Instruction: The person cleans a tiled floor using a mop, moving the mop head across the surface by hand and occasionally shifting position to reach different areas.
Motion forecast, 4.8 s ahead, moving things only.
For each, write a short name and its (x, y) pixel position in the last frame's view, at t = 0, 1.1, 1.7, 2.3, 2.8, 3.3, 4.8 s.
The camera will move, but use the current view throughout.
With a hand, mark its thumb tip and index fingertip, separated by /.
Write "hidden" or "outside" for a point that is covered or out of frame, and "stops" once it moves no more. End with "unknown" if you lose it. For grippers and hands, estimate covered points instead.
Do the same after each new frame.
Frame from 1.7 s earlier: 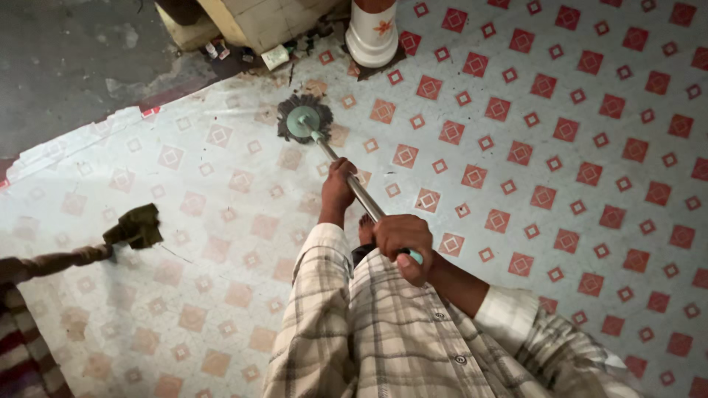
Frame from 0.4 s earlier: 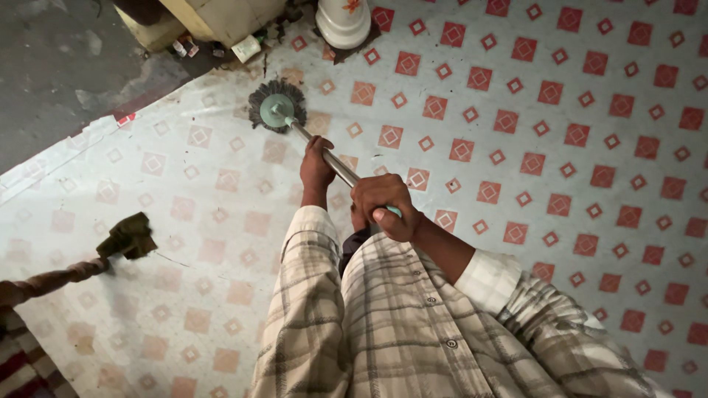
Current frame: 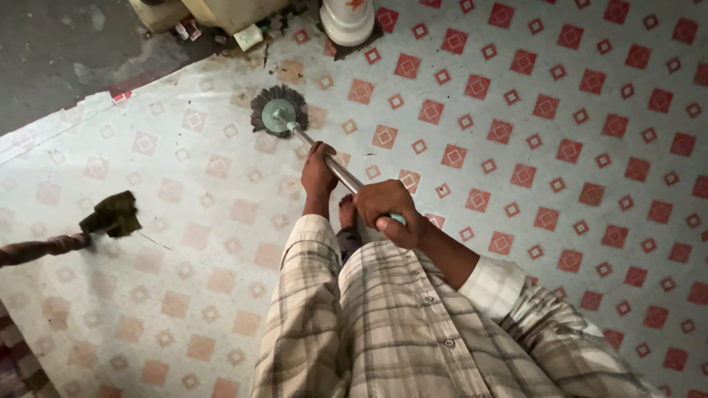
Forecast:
round green mop with metal handle: (309, 140) (319, 128) (255, 55) (244, 45) (282, 81) (311, 118) (236, 73)
left hand: (331, 159)/(333, 153) (348, 158)/(343, 150) (293, 103)/(294, 90) (284, 91)/(285, 83) (312, 116)/(313, 106) (331, 143)/(332, 134) (280, 105)/(280, 97)
right hand: (378, 221)/(383, 225) (416, 194)/(415, 202) (320, 82)/(328, 105) (310, 74)/(317, 93) (372, 118)/(374, 123) (418, 167)/(422, 167) (310, 93)/(319, 108)

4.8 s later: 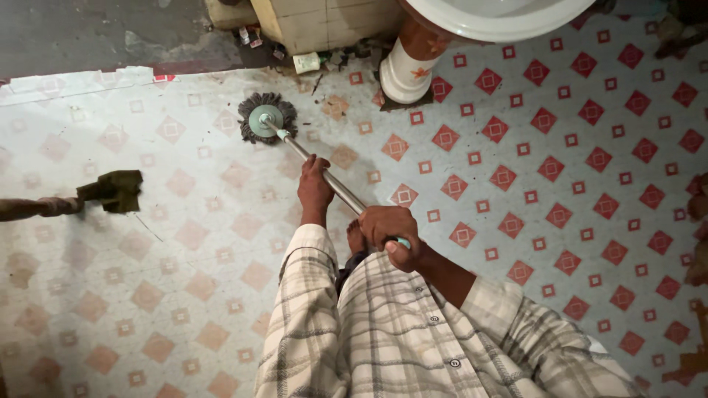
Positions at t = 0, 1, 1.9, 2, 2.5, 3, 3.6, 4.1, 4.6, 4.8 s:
round green mop with metal handle: (303, 154) (372, 220) (314, 176) (306, 169) (302, 171) (346, 217) (372, 237) (353, 213) (314, 187) (295, 164)
left hand: (326, 171)/(328, 164) (378, 222)/(380, 213) (335, 192)/(334, 181) (327, 186)/(326, 176) (320, 185)/(322, 176) (354, 211)/(357, 202) (379, 235)/(378, 224) (379, 214)/(372, 208) (340, 198)/(339, 196) (320, 176)/(319, 169)
right hand: (385, 244)/(385, 247) (500, 330)/(498, 321) (411, 265)/(411, 266) (396, 257)/(397, 258) (384, 263)/(387, 262) (459, 311)/(453, 316) (523, 373)/(513, 351) (500, 302)/(482, 301) (411, 285)/(410, 288) (373, 242)/(375, 248)

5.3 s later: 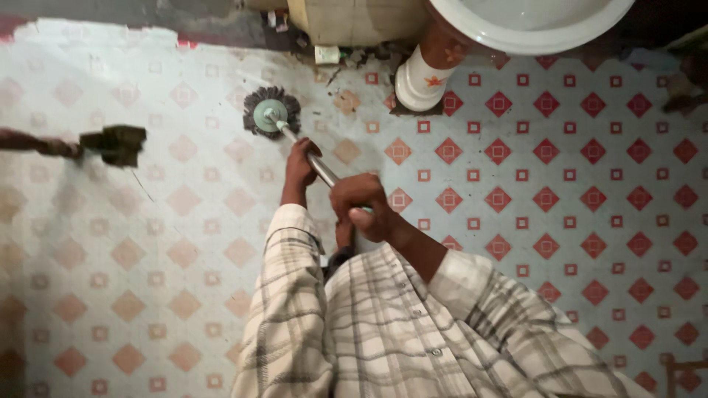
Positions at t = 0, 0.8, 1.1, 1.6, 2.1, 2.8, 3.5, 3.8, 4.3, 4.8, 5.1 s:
round green mop with metal handle: (293, 138) (339, 204) (342, 184) (297, 125) (259, 83) (288, 98) (349, 127) (318, 109) (230, 75) (184, 50) (195, 53)
left hand: (316, 158)/(317, 152) (342, 202)/(346, 201) (353, 191)/(351, 187) (318, 147)/(321, 143) (293, 126)/(294, 118) (313, 129)/(315, 120) (352, 147)/(353, 139) (334, 134)/(334, 128) (271, 118)/(273, 109) (239, 95)/(240, 85) (251, 95)/(250, 84)
right hand: (350, 211)/(351, 217) (419, 319)/(419, 312) (446, 260)/(443, 265) (374, 178)/(380, 185) (313, 112)/(326, 131) (377, 138)/(383, 141) (473, 160)/(470, 163) (439, 109)/(435, 129) (301, 93)/(316, 103) (227, 46)/(249, 65) (250, 38)/(276, 56)

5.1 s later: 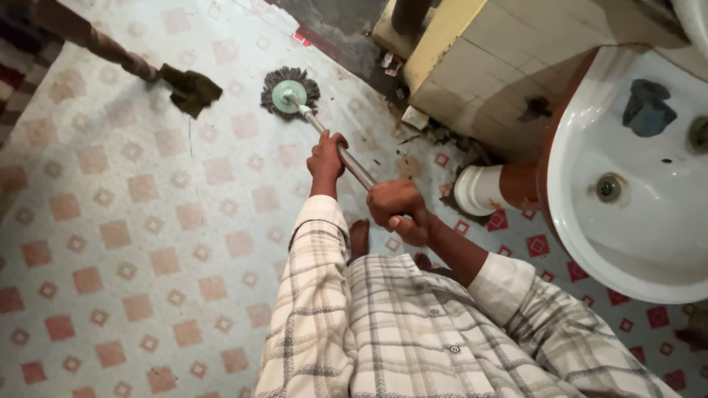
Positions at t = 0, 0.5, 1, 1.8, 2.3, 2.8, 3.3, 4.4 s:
round green mop with metal handle: (320, 128) (364, 187) (386, 214) (341, 161) (327, 145) (361, 201) (392, 255) (315, 178)
left hand: (339, 155)/(344, 146) (375, 199)/(379, 187) (391, 220)/(394, 209) (356, 178)/(363, 169) (343, 165)/(348, 155) (369, 203)/(373, 192) (394, 245)/(393, 235) (335, 183)/(336, 178)
right hand: (389, 218)/(398, 224) (469, 302)/(470, 299) (513, 347)/(504, 338) (439, 265)/(437, 266) (409, 240)/(413, 243) (470, 317)/(470, 310) (535, 393)/(524, 380) (416, 261)/(415, 265)

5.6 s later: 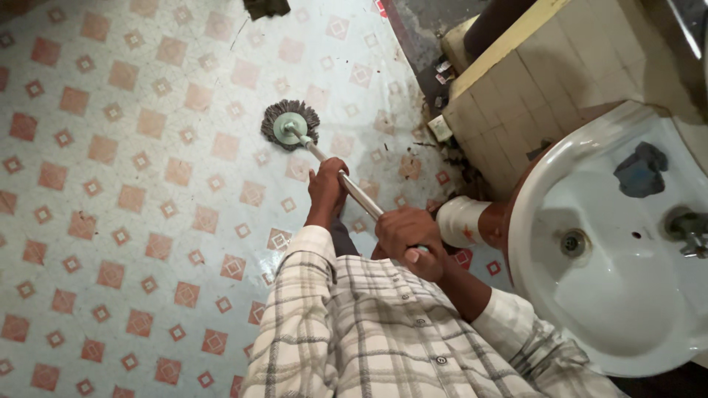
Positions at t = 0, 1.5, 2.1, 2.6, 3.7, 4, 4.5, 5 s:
round green mop with metal handle: (321, 157) (246, 61) (276, 138) (256, 97) (219, 66) (231, 114) (228, 126) (194, 65)
left hand: (343, 175)/(346, 173) (281, 110)/(284, 99) (307, 167)/(311, 159) (298, 133)/(299, 126) (259, 106)/(267, 100) (280, 141)/(276, 137) (278, 150)/(276, 147) (256, 108)/(253, 98)
right hand: (405, 253)/(404, 258) (265, 126)/(284, 134) (322, 236)/(334, 244) (298, 158)/(311, 179) (239, 128)/(254, 138) (275, 196)/(282, 200) (255, 212)/(275, 222) (199, 104)/(225, 127)

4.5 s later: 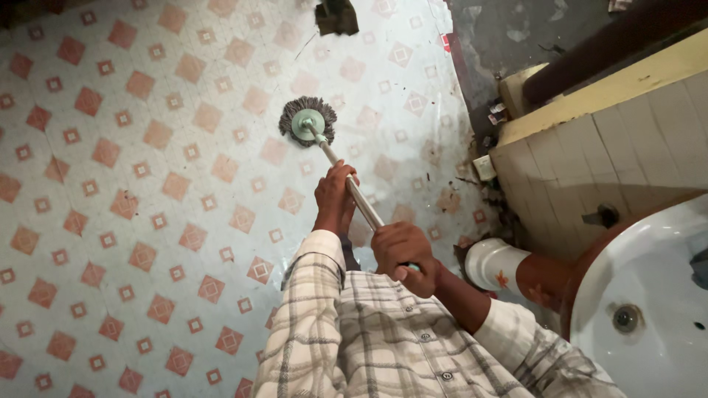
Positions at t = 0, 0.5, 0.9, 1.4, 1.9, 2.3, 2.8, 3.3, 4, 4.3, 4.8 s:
round green mop with metal handle: (333, 158) (307, 93) (292, 71) (306, 120) (323, 194) (317, 179) (266, 116) (260, 123) (278, 172) (273, 157) (261, 141)
left hand: (355, 178)/(353, 174) (335, 131)/(336, 122) (319, 114)/(316, 103) (336, 150)/(331, 140) (353, 203)/(348, 195) (351, 193)/(345, 185) (312, 148)/(307, 139) (297, 149)/(294, 140) (324, 186)/(318, 181) (321, 171)/(316, 168) (310, 161)/(305, 159)
right hand: (391, 268)/(395, 274) (356, 156)/(362, 175) (317, 137)/(327, 151) (363, 204)/(372, 210) (414, 307)/(408, 308) (403, 277)/(399, 281) (306, 180)/(316, 199) (295, 207)/(302, 210) (340, 267)/(343, 273) (340, 227)/(345, 240) (314, 210)/(319, 227)

